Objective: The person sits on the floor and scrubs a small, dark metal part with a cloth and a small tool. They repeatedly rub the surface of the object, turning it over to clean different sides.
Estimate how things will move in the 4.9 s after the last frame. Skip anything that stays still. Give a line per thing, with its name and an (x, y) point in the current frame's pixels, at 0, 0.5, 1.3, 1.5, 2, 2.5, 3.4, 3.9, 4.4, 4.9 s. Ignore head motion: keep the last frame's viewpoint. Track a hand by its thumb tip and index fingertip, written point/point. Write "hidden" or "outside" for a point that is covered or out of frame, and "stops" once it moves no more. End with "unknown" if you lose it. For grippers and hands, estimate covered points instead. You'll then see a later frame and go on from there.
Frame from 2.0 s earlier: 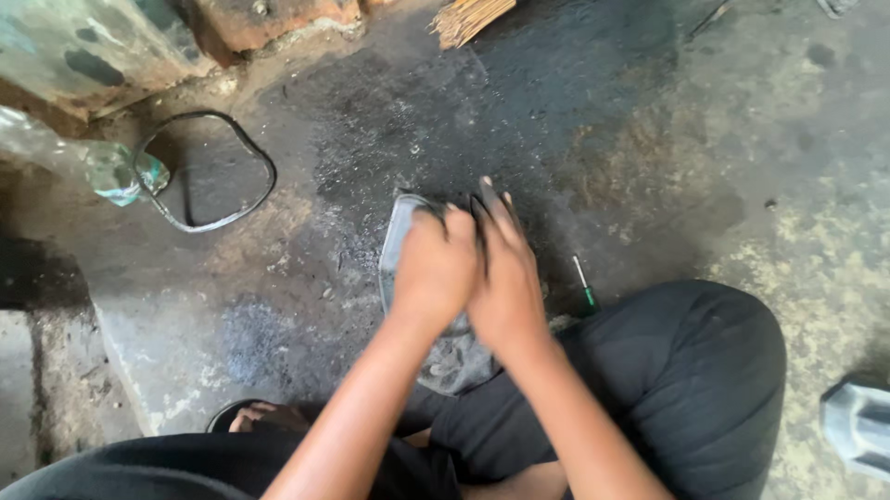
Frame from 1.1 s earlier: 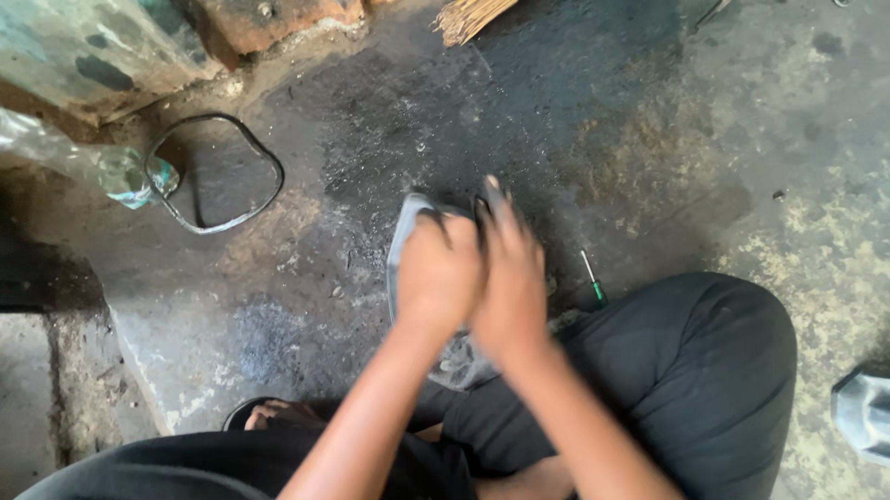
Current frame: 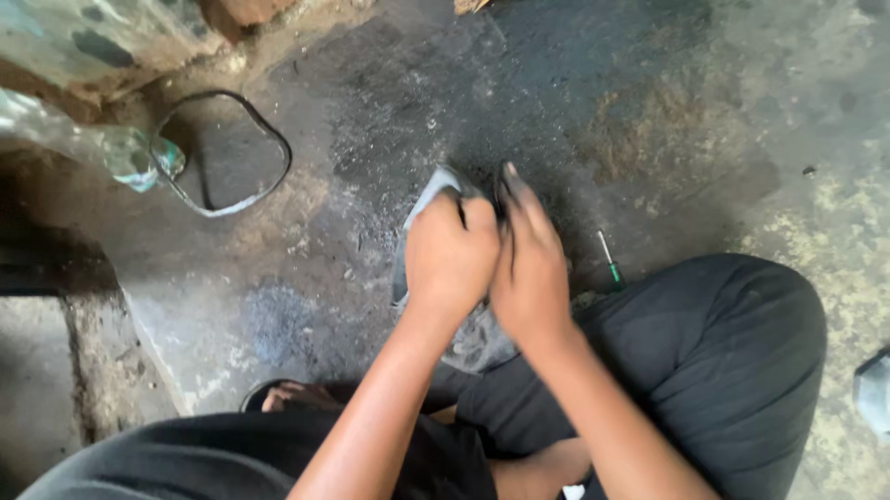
grey metal engine cover: (439, 236) (455, 248) (457, 239) (458, 235) (455, 231) (465, 240) (458, 223) (458, 218) (470, 225) (477, 223)
small folded piece of dark sandpaper: (502, 192) (501, 224) (513, 210) (509, 232) (507, 222) (516, 216) (542, 229) (541, 231) (521, 234) (496, 256)
left hand: (475, 196)/(469, 210) (486, 196)/(453, 224) (477, 167)/(462, 202) (470, 167)/(464, 201) (454, 157)/(448, 195) (500, 197)/(469, 205) (534, 213)/(490, 225) (530, 205)/(488, 220) (508, 188)/(482, 197) (488, 164)/(457, 193)
right hand: (501, 236)/(509, 190) (506, 263)/(503, 222) (509, 237)/(514, 206) (501, 272)/(508, 233) (493, 256)/(509, 213) (516, 239)/(513, 206) (534, 223)/(532, 227) (535, 230)/(528, 229) (517, 267)/(517, 252) (476, 286)/(480, 252)

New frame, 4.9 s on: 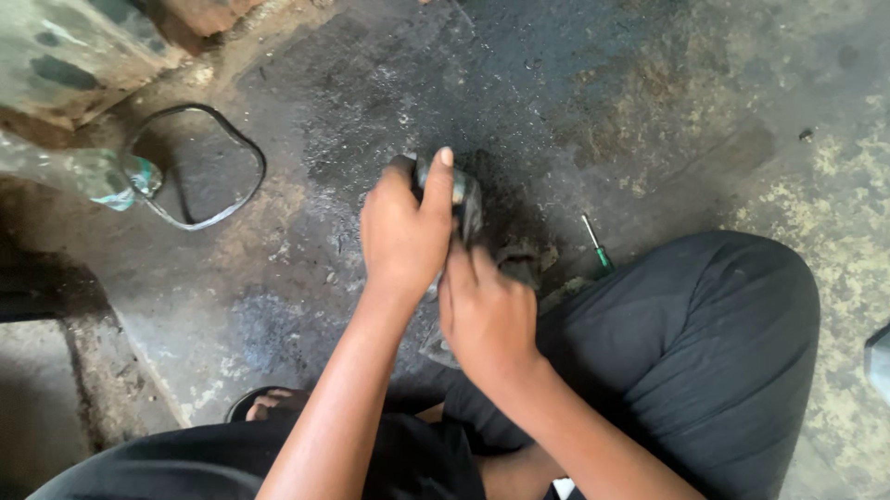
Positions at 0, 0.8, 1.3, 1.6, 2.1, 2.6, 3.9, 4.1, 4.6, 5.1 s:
grey metal engine cover: (442, 217) (433, 233) (436, 228) (424, 223) (412, 226) (405, 228) (431, 235) (423, 244) (418, 240) (425, 247)
small folded piece of dark sandpaper: (466, 250) (471, 211) (488, 193) (479, 191) (491, 214) (479, 216) (506, 211) (482, 232) (473, 213) (482, 218)
left hand: (446, 155)/(422, 188) (444, 170)/(420, 187) (453, 180)/(434, 193) (457, 184)/(431, 203) (479, 193)/(443, 221) (471, 189)/(437, 215) (434, 198)/(423, 212) (438, 208)/(428, 221) (437, 193)/(423, 217) (437, 197)/(428, 214)
right hand: (447, 282)/(449, 247) (473, 241)/(470, 213) (487, 216)/(482, 195) (480, 221)/(476, 204) (491, 229)/(493, 232) (476, 226)/(478, 235) (513, 229)/(506, 225) (495, 236)/(507, 211) (469, 242)/(479, 272) (477, 232)/(485, 263)

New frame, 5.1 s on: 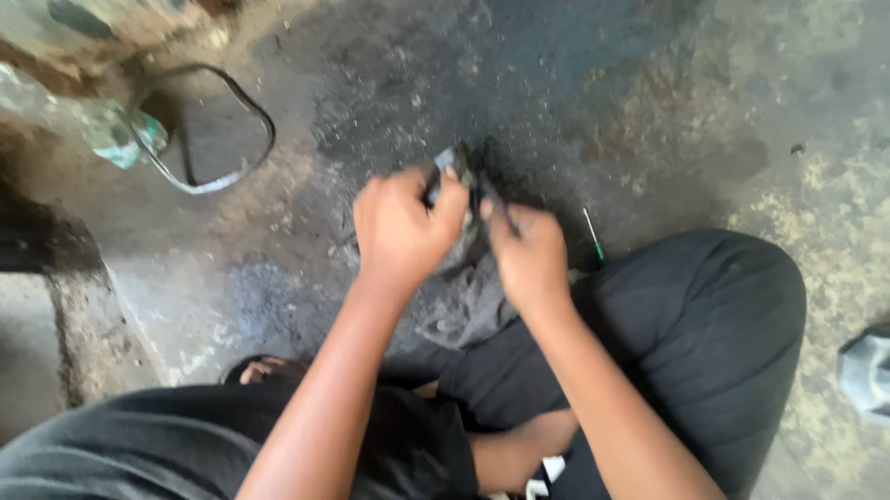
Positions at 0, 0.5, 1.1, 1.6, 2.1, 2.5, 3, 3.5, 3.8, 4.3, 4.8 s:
grey metal engine cover: (437, 222) (440, 220) (434, 212) (431, 206) (404, 207) (425, 232) (438, 236) (439, 240) stops
small folded piece of dark sandpaper: (491, 201) (500, 212) (507, 249) (507, 213) (500, 193) (473, 196) (482, 182) (484, 220) (471, 220) (461, 220) (500, 188)
left hand: (453, 173)/(441, 191) (471, 205)/(455, 229) (449, 204)/(436, 225) (414, 162)/(409, 193) (327, 119)/(357, 163) (377, 139)/(398, 179) (386, 140)/(398, 194) (387, 148)/(401, 197) (394, 143)/(404, 187) (389, 142)/(406, 190) (385, 146)/(400, 188)
right hand: (485, 214)/(490, 246) (502, 212)/(505, 241) (506, 247)/(520, 259) (508, 221)/(512, 202) (506, 201)/(511, 192) (467, 196)/(473, 182) (478, 183)/(487, 182) (479, 209)/(489, 211) (460, 225)/(471, 225) (461, 226)/(468, 221) (489, 198)/(500, 205)

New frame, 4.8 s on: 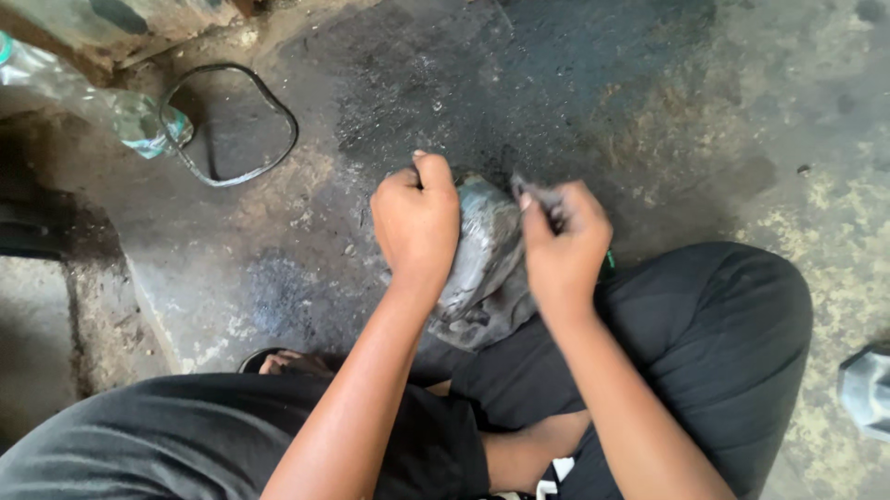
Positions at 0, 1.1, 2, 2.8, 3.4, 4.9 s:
grey metal engine cover: (476, 243) (470, 229) (522, 227) (525, 246) (488, 249) (483, 212)
small folded piece of dark sandpaper: (531, 194) (621, 178) (551, 207) (621, 191) (604, 193) (521, 206)
left hand: (424, 151)/(432, 192) (402, 135)/(401, 180) (502, 170)/(499, 183) (494, 182)/(491, 197) (464, 166)/(455, 183) (419, 173)/(424, 207)
right hand: (520, 203)/(531, 211) (622, 177)/(625, 175) (547, 206)/(569, 225) (619, 207)/(632, 233) (600, 204)/(598, 205) (507, 204)/(520, 201)

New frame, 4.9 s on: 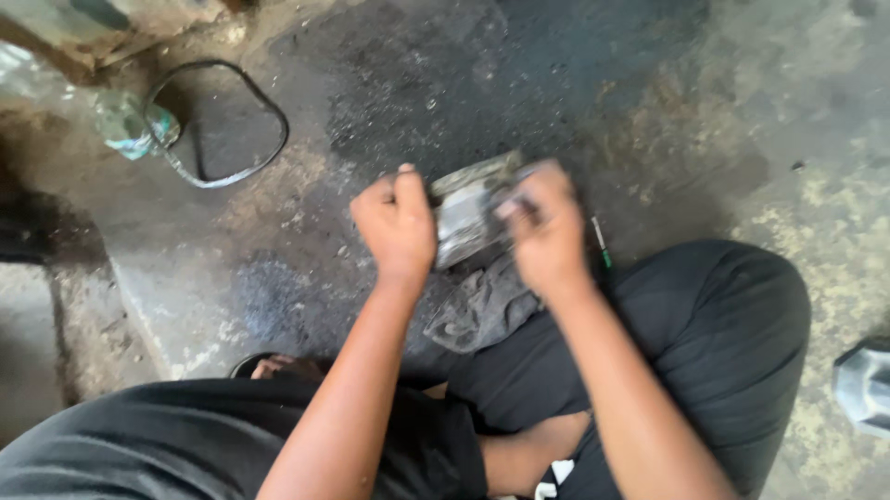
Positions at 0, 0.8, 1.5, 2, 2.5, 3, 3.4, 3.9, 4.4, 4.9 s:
grey metal engine cover: (473, 208) (477, 213) (474, 211) (479, 222) (474, 213) (473, 214) (476, 212) (471, 217) (493, 225) (479, 246)
small folded piece of dark sandpaper: (512, 203) (471, 228) (504, 217) (544, 195) (565, 170) (552, 171) (570, 158) (596, 161) (551, 189) (594, 165)
left hand: (406, 167)/(411, 203) (416, 175)/(414, 213) (405, 176)/(406, 213) (403, 184)/(409, 187) (397, 170)/(403, 214) (393, 168)/(399, 210) (398, 171)/(400, 213) (407, 183)/(430, 192) (487, 200)/(484, 196) (489, 171)/(476, 194)
right hand: (498, 200)/(511, 197) (473, 248)/(483, 235) (491, 246)/(503, 234) (545, 201)/(545, 180) (565, 165)/(578, 169) (550, 167)/(564, 176) (572, 155)/(586, 174) (596, 165)/(599, 172) (543, 194)/(551, 186) (589, 177)/(595, 176)

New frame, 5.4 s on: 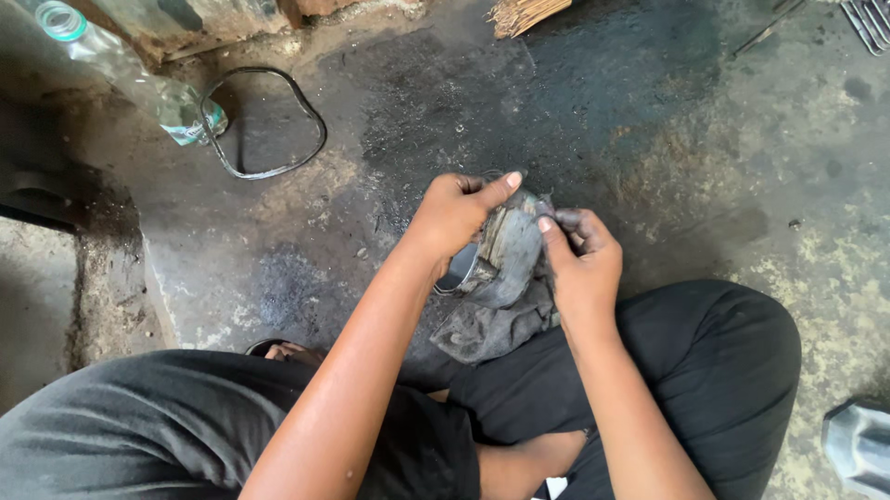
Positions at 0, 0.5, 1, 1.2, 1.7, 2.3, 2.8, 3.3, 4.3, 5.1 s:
grey metal engine cover: (498, 250) (496, 227) (481, 272) (479, 277) (486, 272) (486, 245) (291, 159) (439, 214) (535, 279) (525, 224)
small folded piece of dark sandpaper: (552, 217) (531, 221) (539, 212) (530, 216) (535, 206) (571, 195) (566, 241) (556, 227) (596, 194) (522, 241)
left hand: (516, 178)/(506, 207) (493, 259)/(462, 243) (486, 231)/(503, 220) (478, 250)/(503, 214) (493, 264)/(503, 212) (474, 226)/(464, 235) (245, 129)/(249, 147) (312, 129)/(354, 183) (491, 271)/(499, 272) (494, 270)/(500, 260)
right hand: (544, 222)/(546, 220) (526, 232)/(529, 212) (541, 222)/(541, 204) (534, 224)/(533, 210) (539, 217)/(537, 208) (574, 206)/(575, 198) (565, 253)/(579, 233) (549, 230)/(548, 223) (599, 188)/(601, 183) (526, 251)/(531, 246)

